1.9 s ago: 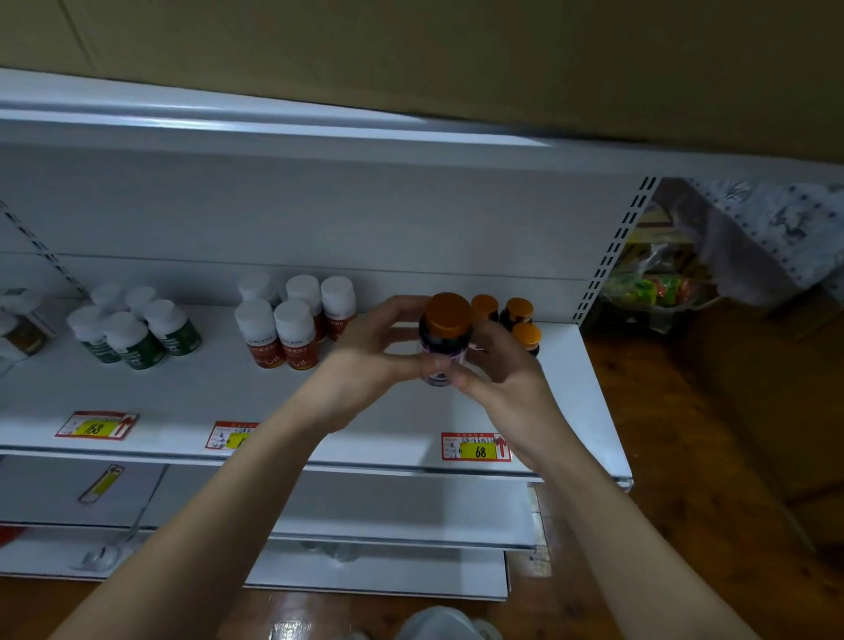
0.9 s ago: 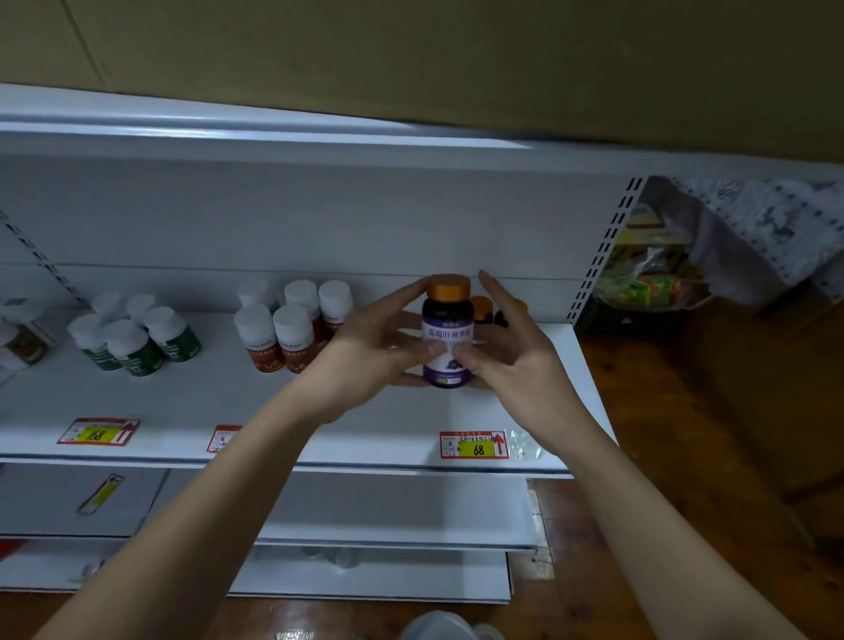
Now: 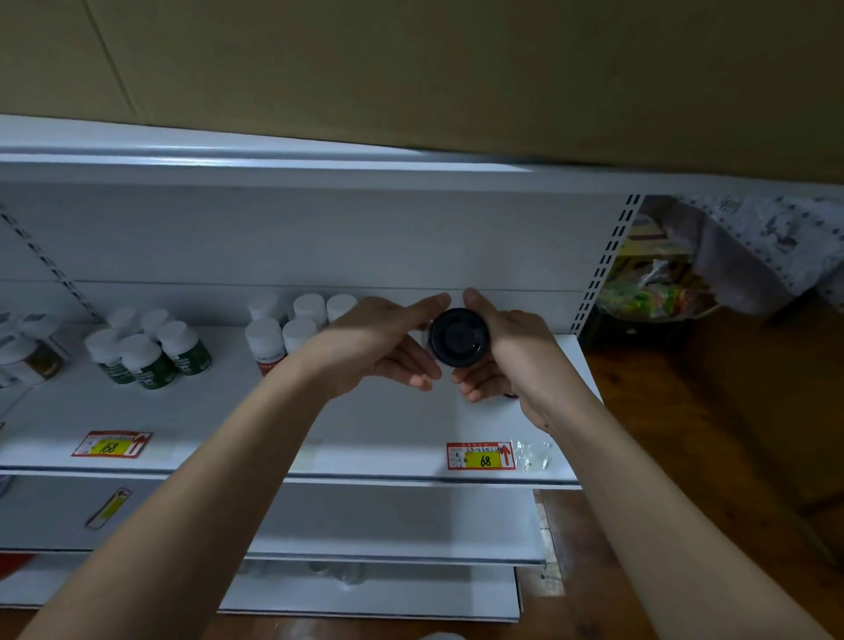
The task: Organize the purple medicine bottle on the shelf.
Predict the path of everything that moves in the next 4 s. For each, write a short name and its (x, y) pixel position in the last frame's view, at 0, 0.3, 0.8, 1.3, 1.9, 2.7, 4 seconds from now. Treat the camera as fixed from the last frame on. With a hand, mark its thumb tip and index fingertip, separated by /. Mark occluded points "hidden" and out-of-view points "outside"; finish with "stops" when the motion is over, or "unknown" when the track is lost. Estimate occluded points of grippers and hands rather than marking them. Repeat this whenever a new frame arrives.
purple medicine bottle with orange cap: (459, 338) (447, 330) (459, 333) (474, 368) (490, 359) stops
purple medicine bottle with orange cap: (485, 327) (485, 327) (485, 327) (485, 327) (485, 327) (489, 326) (462, 362)
left hand: (447, 295)/(444, 342) (447, 325)/(431, 270) (459, 349)/(456, 300) (478, 380)/(467, 346) (493, 370)/(484, 366) (499, 319)/(493, 317) (458, 300)/(460, 318)
right hand: (466, 289)/(450, 346) (453, 318)/(460, 284) (456, 352)/(464, 307) (537, 383)/(533, 377) (540, 406)/(546, 384) (542, 406)/(547, 384) (483, 379)/(462, 362)

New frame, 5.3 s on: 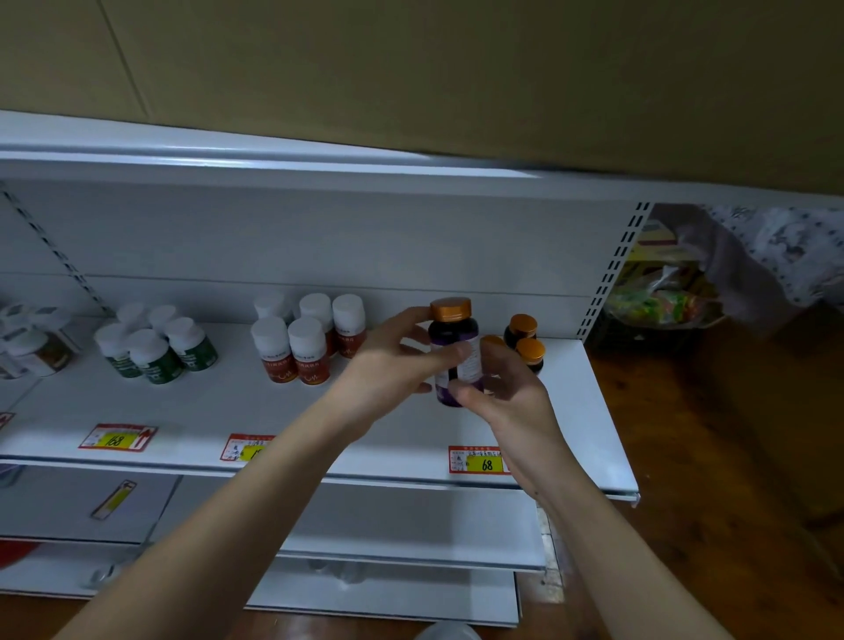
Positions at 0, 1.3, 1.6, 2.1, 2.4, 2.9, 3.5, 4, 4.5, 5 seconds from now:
purple medicine bottle with orange cap: (455, 352) (448, 362) (463, 349) (468, 341) (453, 327) (461, 319) (459, 311) (456, 330) (453, 340) (469, 333)
left hand: (463, 343)/(452, 314) (451, 364)/(450, 333) (463, 387)/(466, 314) (463, 383)/(471, 300) (446, 328)/(441, 248) (455, 267)/(439, 315) (455, 264)/(443, 311) (466, 324)/(457, 295) (464, 339)/(448, 313) (480, 342)/(467, 311)
right hand: (448, 383)/(462, 347) (443, 396)/(452, 355) (445, 385)/(473, 336) (451, 373)/(479, 313) (459, 358)/(474, 287) (477, 264)/(451, 318) (470, 260)/(454, 309) (459, 348)/(474, 293) (503, 414)/(509, 425) (539, 407)/(544, 384)

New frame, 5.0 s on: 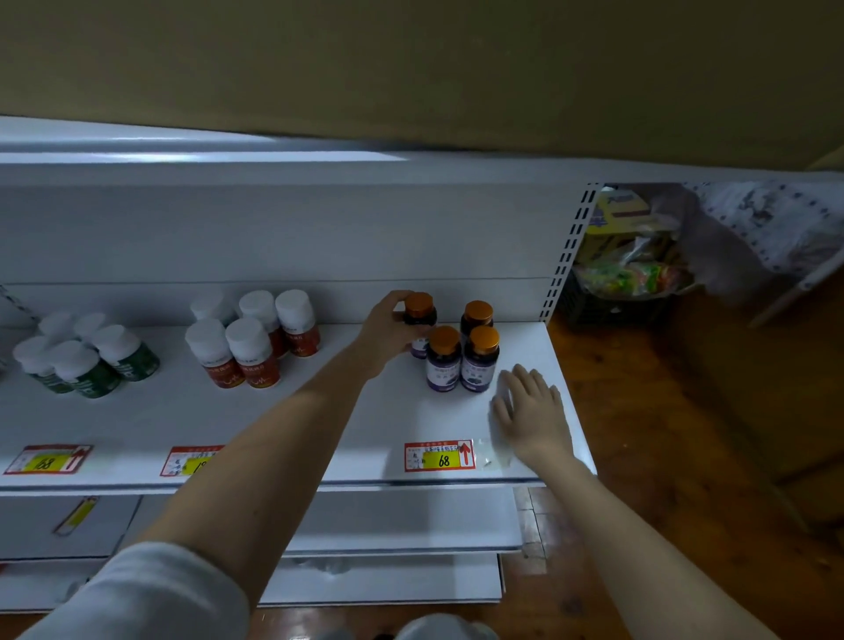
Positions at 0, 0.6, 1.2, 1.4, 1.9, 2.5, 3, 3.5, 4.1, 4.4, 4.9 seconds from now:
purple medicine bottle with orange cap: (421, 325) (442, 321) stops
purple medicine bottle with orange cap: (476, 321) (476, 321) (476, 321) (479, 319) (472, 301) (432, 338) (399, 392) (404, 389) (402, 380) stops
left hand: (432, 333)/(419, 301) (445, 307)/(439, 307) (476, 302)/(466, 281) (476, 325)/(477, 312) (471, 295)/(467, 277) (424, 296)/(425, 292) (394, 347)/(391, 348) (406, 371)/(399, 352) (404, 355)/(399, 342) (406, 368)/(403, 343) (407, 360)/(402, 334)
right hand: (498, 396)/(504, 372) (498, 395)/(505, 366) (499, 394)/(505, 367) (498, 394)/(505, 367) (500, 395)/(505, 368) (471, 355)/(458, 342) (416, 409)/(411, 376) (400, 425)/(416, 374) (404, 404)/(414, 366) (404, 399)/(418, 359) (409, 403)/(427, 359)

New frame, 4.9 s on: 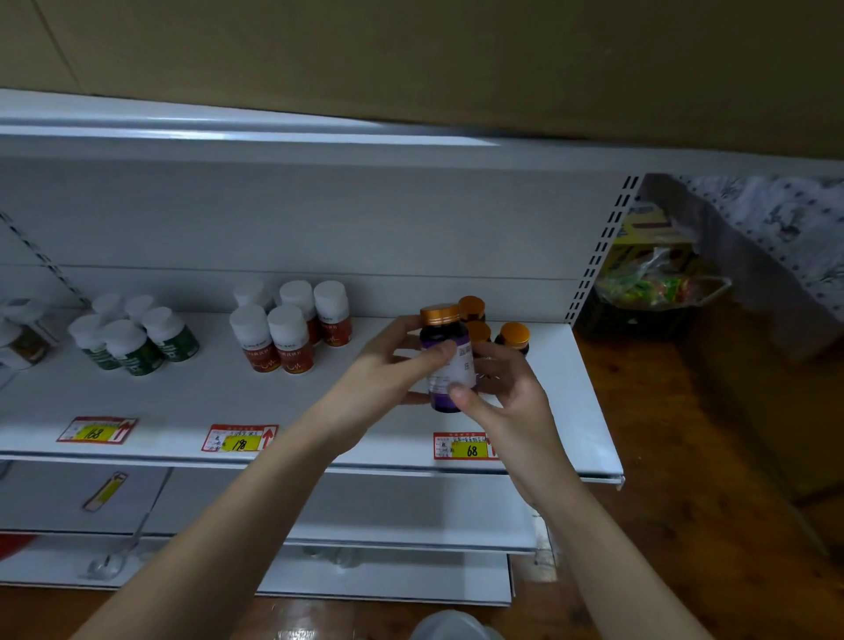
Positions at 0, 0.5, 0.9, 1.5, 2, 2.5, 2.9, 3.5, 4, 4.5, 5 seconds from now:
purple medicine bottle with orange cap: (448, 359) (440, 356) (443, 374) (454, 353) (462, 342) (449, 333) (464, 320) (465, 326) (478, 320) (502, 311) (513, 285)
left hand: (452, 344)/(444, 322) (426, 347)/(427, 336) (445, 359)/(444, 343) (453, 395)/(452, 324) (456, 384)/(468, 294) (440, 308)/(447, 264) (449, 272)/(444, 336) (454, 284)/(450, 271) (467, 331)/(474, 253) (514, 297)/(512, 260) (520, 278)/(513, 252)
right hand: (450, 387)/(468, 346) (462, 375)/(457, 348) (441, 395)/(450, 359) (431, 387)/(459, 335) (446, 365)/(479, 296) (457, 340)/(466, 278) (489, 275)/(454, 329) (480, 291)/(459, 279) (488, 338)/(493, 279) (525, 340)/(525, 304) (553, 407)/(552, 393)

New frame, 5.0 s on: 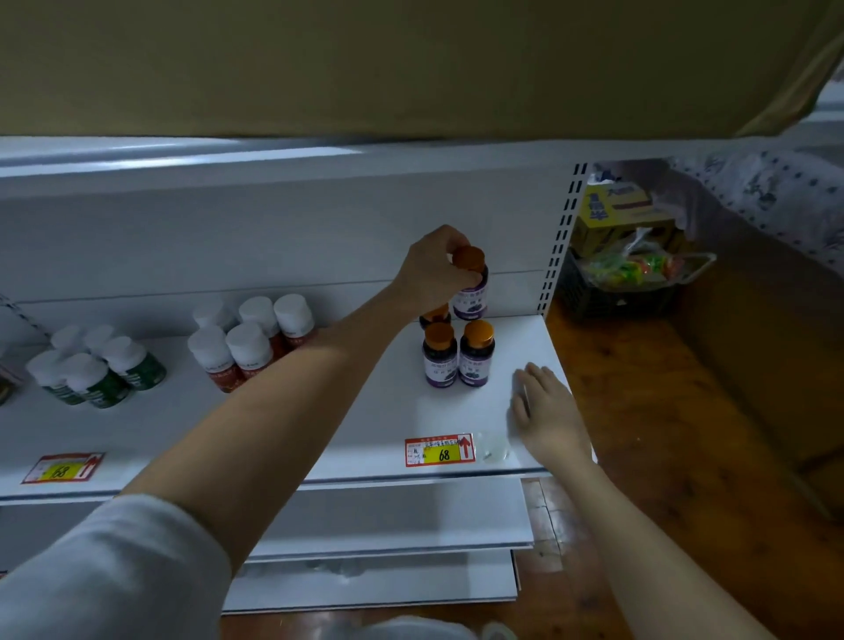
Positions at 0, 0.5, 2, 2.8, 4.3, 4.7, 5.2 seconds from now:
purple medicine bottle with orange cap: (470, 284) (474, 313) hidden (467, 318) stops
purple medicine bottle with orange cap: (476, 354) (476, 354) (472, 334) (395, 386) (399, 354) (394, 354) (394, 363)
left hand: (475, 276)/(467, 249) (470, 317)/(482, 292) (474, 299)/(473, 283) (391, 330)/(382, 321) (392, 349)/(386, 320) (383, 342)/(384, 325) (381, 356)/(384, 339)
right hand: (526, 403)/(525, 388) (522, 395)/(517, 380) (513, 357)/(504, 347) (404, 408)/(399, 370) (392, 393)/(413, 343) (394, 388)/(410, 346) (395, 371)/(392, 351)

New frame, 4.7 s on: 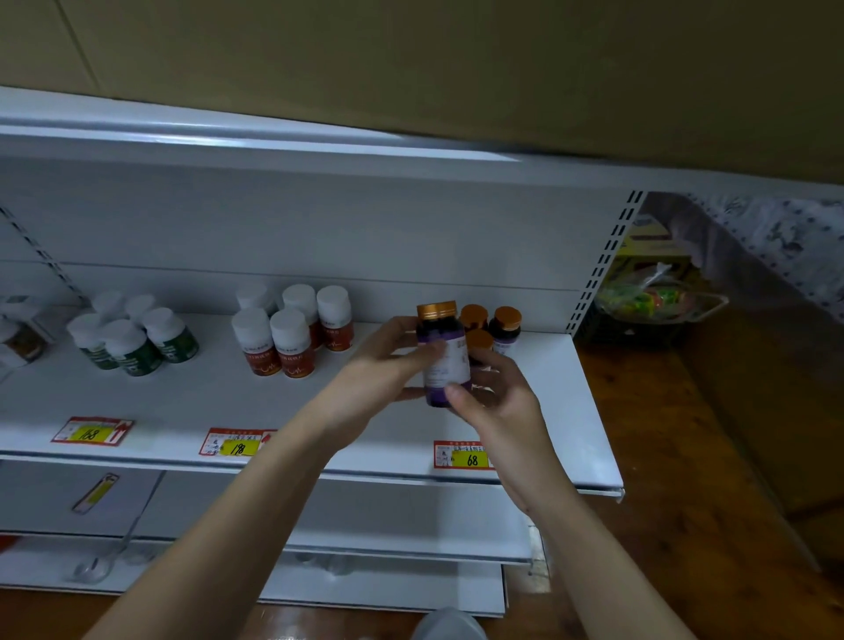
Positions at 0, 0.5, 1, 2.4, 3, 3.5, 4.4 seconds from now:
purple medicine bottle with orange cap: (443, 355) (442, 363) (448, 361) (477, 352) (474, 358) (517, 383) (517, 364)
left hand: (443, 342)/(441, 326) (438, 355)/(437, 340) (449, 378)/(450, 333) (460, 310)/(459, 370) (472, 368)/(466, 287) (527, 367)/(533, 330) (522, 352)/(519, 328)
right hand: (447, 388)/(463, 349) (451, 372)/(450, 352) (442, 394)/(458, 342) (495, 301)/(472, 349) (487, 368)/(498, 295) (521, 399)/(521, 352) (534, 424)/(537, 397)

